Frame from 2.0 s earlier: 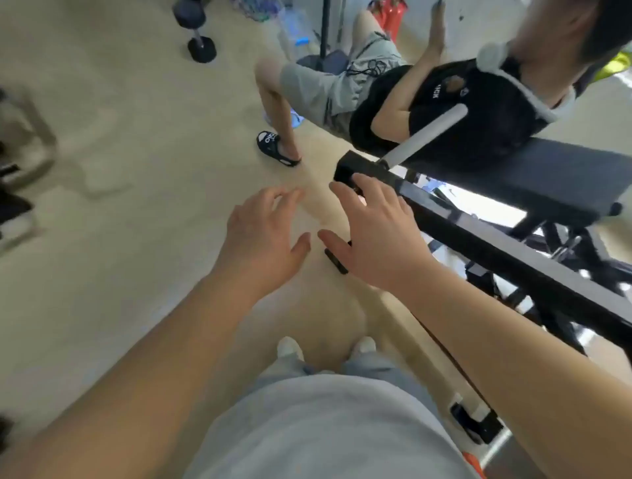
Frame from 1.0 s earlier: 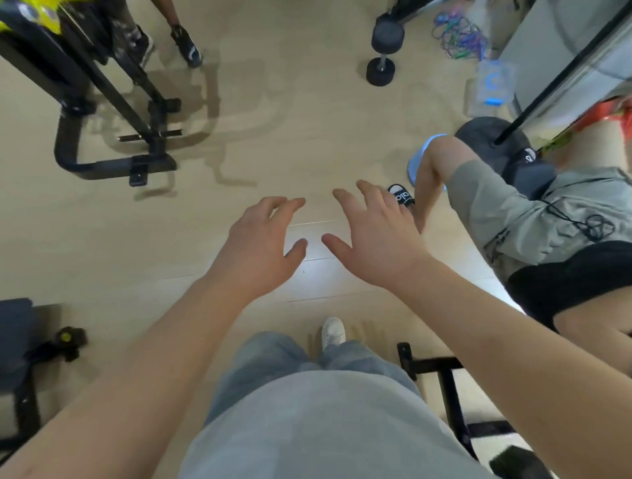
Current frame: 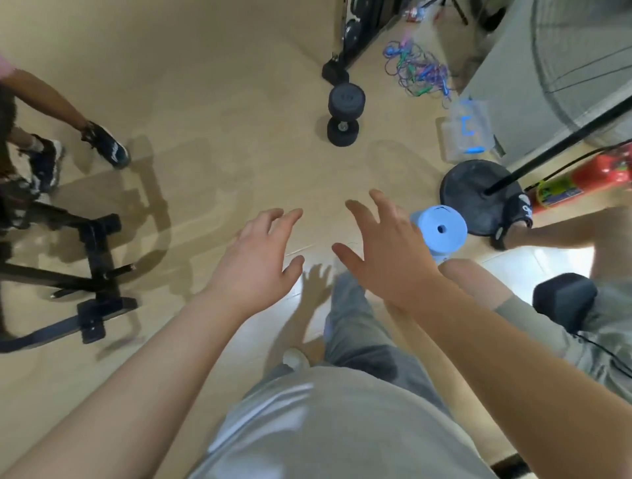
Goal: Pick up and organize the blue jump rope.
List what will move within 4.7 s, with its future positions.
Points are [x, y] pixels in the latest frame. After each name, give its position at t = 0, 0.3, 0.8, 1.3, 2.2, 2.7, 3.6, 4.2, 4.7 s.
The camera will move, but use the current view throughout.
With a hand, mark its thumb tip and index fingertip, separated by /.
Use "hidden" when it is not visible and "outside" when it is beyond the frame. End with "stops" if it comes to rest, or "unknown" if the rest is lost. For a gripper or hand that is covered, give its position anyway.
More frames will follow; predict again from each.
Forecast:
blue jump rope with green handles: [420, 71] [420, 71] [420, 71] [420, 71] [420, 71] [420, 71] [428, 75] [438, 57] [443, 29]
tangled bunch of colorful jump ropes: [418, 69] [418, 69] [418, 69] [418, 69] [418, 69] [418, 69] [421, 81] [427, 68] [426, 49]
left hand: [298, 255]/[293, 208] [329, 122]/[323, 88] outside outside outside outside [418, 67]/[418, 69] [438, 48]/[440, 50] [462, 11]/[466, 9]
right hand: [338, 242]/[354, 200] [370, 119]/[381, 89] outside outside outside outside [424, 75]/[429, 78] [439, 58]/[443, 61] [445, 26]/[460, 25]

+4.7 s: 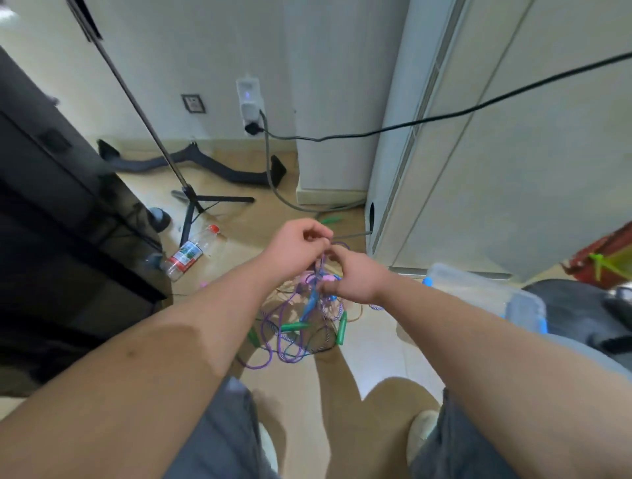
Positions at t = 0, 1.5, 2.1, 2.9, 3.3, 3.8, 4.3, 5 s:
blue jump rope with green handles: [314, 286] [337, 226] [342, 223] [326, 220] [337, 246] [334, 236] [325, 239] [304, 220]
left hand: [323, 244]/[331, 239] [322, 200]/[334, 207] [334, 227]/[334, 220] [296, 178]/[312, 176] [310, 191]/[312, 195] [335, 249]/[341, 242] [340, 227]/[345, 233] [300, 181]/[308, 185]
right hand: [317, 287]/[325, 249] [365, 235]/[368, 231] [335, 193]/[334, 213] [316, 273]/[312, 252] [331, 213]/[327, 227] [332, 201]/[340, 208] [351, 224]/[341, 232] [334, 247]/[334, 255]

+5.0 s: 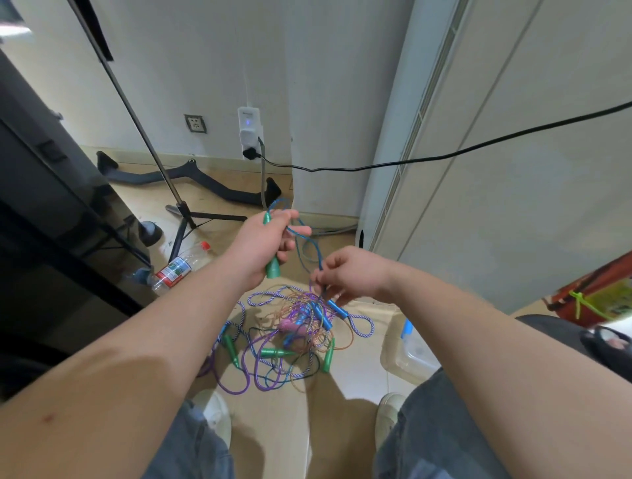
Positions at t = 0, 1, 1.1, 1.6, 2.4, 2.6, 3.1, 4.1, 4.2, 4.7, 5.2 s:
blue jump rope with green handles: [291, 249] [294, 252] [295, 250] [318, 259] [288, 254] [291, 254] [303, 257] [310, 259] [301, 253] [293, 260] [319, 276]
left hand: [289, 213]/[297, 217] [306, 216]/[315, 215] [306, 214]/[316, 211] [318, 269]/[326, 271] [306, 209]/[308, 209] [297, 218]/[303, 216] [310, 235]/[321, 234] [322, 242]/[331, 249] [313, 225]/[322, 228] [298, 216]/[313, 233] [330, 256]/[337, 259]
right hand: [318, 277]/[317, 286] [304, 279]/[309, 261] [305, 282]/[309, 289] [357, 222]/[343, 214] [301, 282]/[297, 285] [306, 264]/[308, 276] [326, 267]/[317, 255] [350, 235]/[332, 232] [344, 245]/[328, 242] [308, 260]/[311, 268] [351, 236]/[344, 245]

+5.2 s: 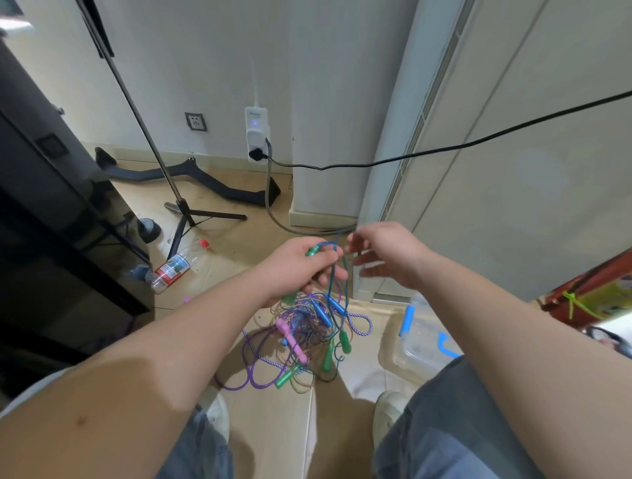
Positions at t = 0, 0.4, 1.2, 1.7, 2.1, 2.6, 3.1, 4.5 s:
blue jump rope with green handles: [322, 272] [294, 255] [312, 281] [306, 258] [310, 255] [318, 245] [318, 229] [336, 259]
left hand: [333, 252]/[340, 255] [296, 205]/[300, 209] [327, 255]/[333, 259] [300, 217]/[314, 220] [301, 212]/[313, 215] [287, 214]/[291, 222] [313, 265]/[319, 266] [341, 269]/[306, 272]
right hand: [354, 233]/[346, 242] [313, 306]/[306, 315] [341, 233]/[336, 246] [306, 254]/[300, 264] [301, 259]/[298, 272] [310, 250]/[313, 263] [311, 239]/[319, 255] [350, 271]/[351, 270]

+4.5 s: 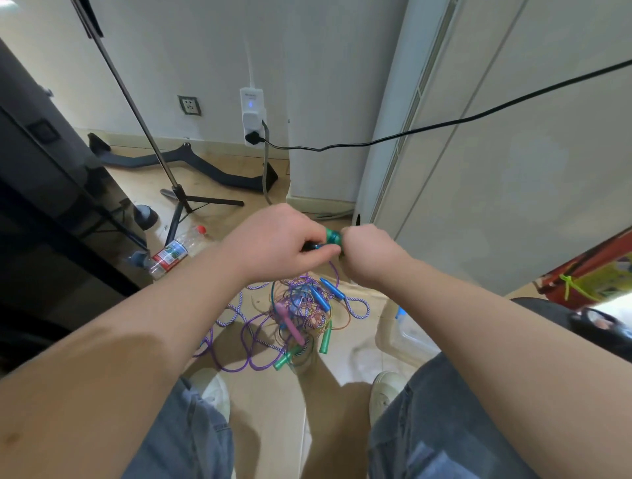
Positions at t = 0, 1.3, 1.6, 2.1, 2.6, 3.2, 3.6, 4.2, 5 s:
blue jump rope with green handles: [331, 239] [319, 217] [344, 238] [316, 233] [332, 252] [314, 221] [331, 257] [342, 195] [322, 210]
left hand: [335, 247]/[300, 251] [300, 226]/[294, 256] [327, 249]/[309, 264] [299, 232]/[302, 250] [332, 241]/[307, 259] [292, 225]/[295, 245] [333, 244]/[303, 261] [313, 234]/[310, 256] [300, 221]/[298, 248]
right hand: [345, 251]/[346, 250] [322, 235]/[327, 235] [359, 248]/[362, 245] [319, 254]/[314, 247] [347, 256]/[343, 247] [324, 237]/[318, 224] [343, 264]/[348, 260] [345, 214]/[344, 216] [328, 230]/[324, 232]

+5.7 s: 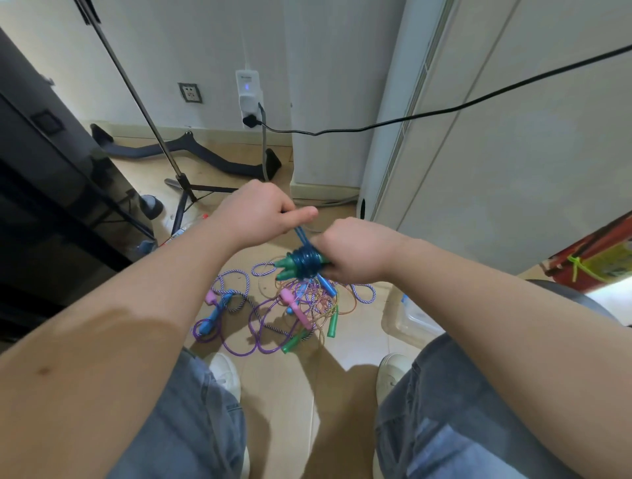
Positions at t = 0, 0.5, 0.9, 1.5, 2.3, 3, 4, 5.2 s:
blue jump rope with green handles: [304, 262] [329, 192] [335, 199] [329, 233] [319, 231] [334, 209] [326, 213] [332, 230]
left hand: [316, 205]/[272, 226] [306, 199]/[311, 218] [317, 203]/[318, 213] [324, 222]/[327, 216] [319, 201]/[315, 202] [323, 196]/[330, 195] [317, 195]/[324, 185] [333, 214]/[338, 196]
right hand: [318, 262]/[324, 256] [335, 210]/[338, 213] [358, 211]/[359, 202] [342, 240]/[345, 234] [312, 210]/[309, 216] [337, 183]/[331, 189] [329, 197]/[326, 191] [343, 220]/[353, 204]

